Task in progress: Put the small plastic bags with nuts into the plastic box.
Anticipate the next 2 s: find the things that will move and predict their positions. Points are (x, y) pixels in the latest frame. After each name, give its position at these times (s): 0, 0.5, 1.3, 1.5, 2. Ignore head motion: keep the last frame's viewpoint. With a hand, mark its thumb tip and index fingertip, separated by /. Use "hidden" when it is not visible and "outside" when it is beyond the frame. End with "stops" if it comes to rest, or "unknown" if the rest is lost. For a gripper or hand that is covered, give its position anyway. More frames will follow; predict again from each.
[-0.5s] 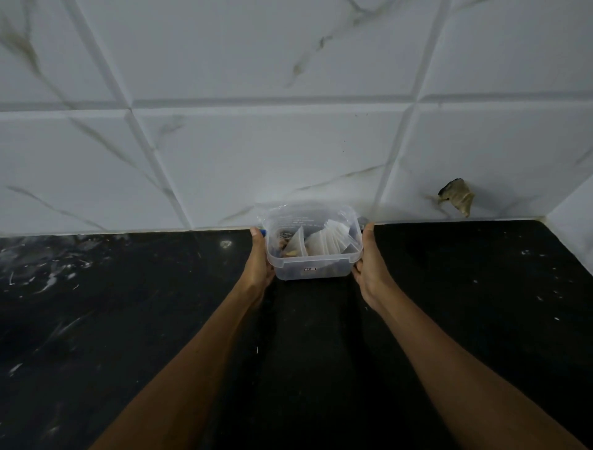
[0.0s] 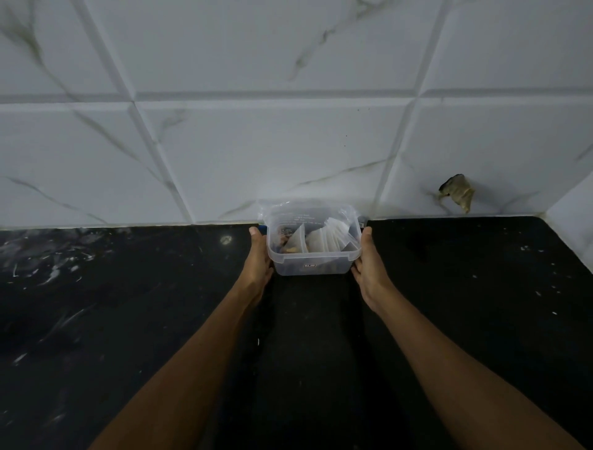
small wooden spoon: hidden outside outside (340, 425) (314, 292)
left hand: (254, 227)/(285, 233) (232, 351)/(260, 351) outside (281, 416)/(312, 414) (263, 271)/(279, 282)
right hand: (366, 224)/(354, 230) (380, 353)/(374, 354) outside (377, 422)/(367, 417) (346, 291)/(341, 296)

